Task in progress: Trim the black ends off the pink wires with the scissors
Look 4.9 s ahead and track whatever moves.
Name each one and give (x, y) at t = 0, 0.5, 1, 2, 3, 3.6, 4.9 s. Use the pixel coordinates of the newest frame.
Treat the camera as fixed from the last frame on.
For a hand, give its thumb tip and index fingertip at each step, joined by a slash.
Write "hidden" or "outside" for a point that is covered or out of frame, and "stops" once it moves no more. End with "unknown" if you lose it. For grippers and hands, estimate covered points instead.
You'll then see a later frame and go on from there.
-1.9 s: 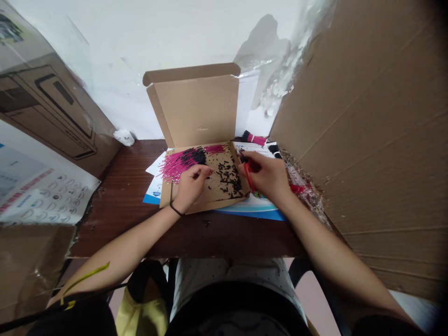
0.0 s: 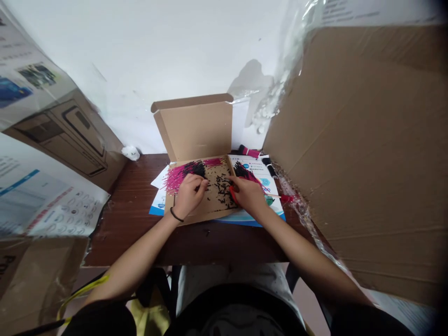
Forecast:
red-handled scissors: (232, 190) (217, 195) (206, 190) stops
bunch of pink wires with black ends: (246, 174) (246, 174) (243, 178) (258, 171) (274, 158) (266, 165) (250, 171)
left hand: (207, 181)/(206, 191) (216, 188)/(217, 191) (196, 175)/(202, 180) stops
right hand: (232, 186)/(228, 177) (214, 191)/(215, 181) (240, 189)/(256, 168) (253, 173)/(255, 165) (259, 157)/(266, 157) (255, 163)/(259, 164) (239, 171)/(252, 156)

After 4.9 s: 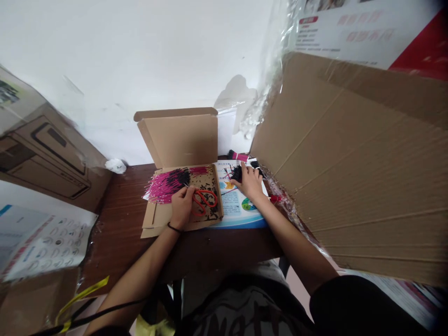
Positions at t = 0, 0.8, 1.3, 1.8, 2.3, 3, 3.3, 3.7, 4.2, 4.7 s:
red-handled scissors: (203, 199) (198, 198) (189, 191) (204, 197) (224, 190) (224, 199) stops
single pink wire with black tip: hidden hidden hidden hidden (190, 198) (207, 193) (209, 196) (211, 197) (211, 198) (209, 195)
left hand: (193, 186)/(198, 190) (189, 185)/(194, 187) (178, 179)/(183, 182) (201, 192)/(202, 194) (191, 198)/(193, 199) (208, 192)/(207, 195) (209, 193)/(209, 197) stops
right hand: (231, 177)/(242, 161) (225, 192)/(227, 202) (203, 207)/(210, 215) (208, 197)/(200, 185) (218, 193)/(214, 181) (220, 198)/(219, 188) (216, 203)/(218, 193) (216, 206)/(218, 196) (217, 206)/(219, 200) (217, 203)/(218, 195)

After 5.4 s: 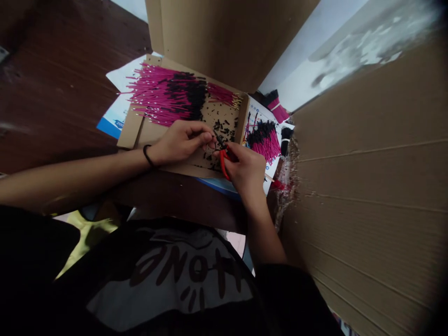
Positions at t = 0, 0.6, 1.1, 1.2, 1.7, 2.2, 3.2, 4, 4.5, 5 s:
right hand: (219, 151)/(222, 147) (216, 152)/(219, 146) (218, 150)/(222, 142) (216, 151)/(220, 143) (212, 153)/(218, 144) (215, 150)/(222, 141) (214, 152)/(220, 145) (212, 152)/(217, 143) (214, 151)/(220, 143) (221, 147)/(226, 138)

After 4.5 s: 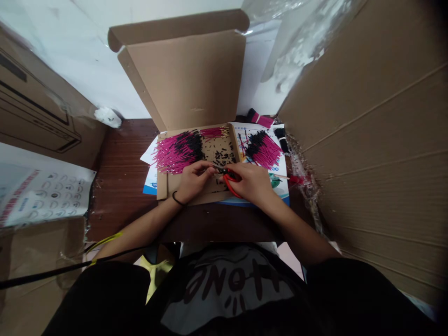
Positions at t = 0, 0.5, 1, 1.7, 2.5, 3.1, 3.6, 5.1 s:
red-handled scissors: (227, 178) (233, 177) (228, 183) (253, 156) (252, 167) (247, 166) (236, 176) (226, 181)
single pink wire with black tip: hidden hidden hidden hidden hidden (197, 161) (211, 163) (214, 171)
left hand: (216, 168)/(215, 168) (218, 171)/(217, 173) (219, 177)/(217, 175) (192, 157)/(188, 164) (201, 167)/(200, 168) (197, 157)/(199, 159) (206, 163)/(212, 162) (215, 170)/(216, 173)
right hand: (221, 177)/(223, 169) (224, 172)/(226, 164) (218, 183)/(214, 166) (251, 154)/(252, 145) (241, 157)/(245, 168) (235, 161)/(233, 162) (224, 173)/(226, 159) (219, 183)/(220, 171)

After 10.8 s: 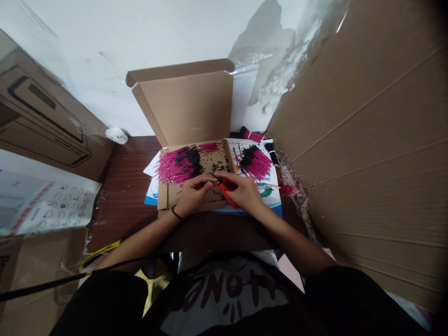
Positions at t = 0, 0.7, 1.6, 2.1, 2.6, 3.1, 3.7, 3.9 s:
red-handled scissors: (224, 189) (249, 174) (245, 175) (244, 175) (242, 174) (228, 189) stops
single pink wire with black tip: hidden hidden hidden hidden (199, 176) (212, 179) stops
left hand: (214, 182)/(216, 182) (187, 161)/(178, 178) (195, 181)/(191, 184) (194, 179)/(193, 179) (198, 179)/(198, 183) (212, 179)/(214, 180) stops
right hand: (216, 189)/(214, 174) (246, 169)/(242, 163) (245, 170)/(243, 165) (242, 171)/(241, 166) (242, 171)/(240, 166) (224, 185)/(221, 177) (219, 189)/(220, 180) (218, 191)/(219, 181)

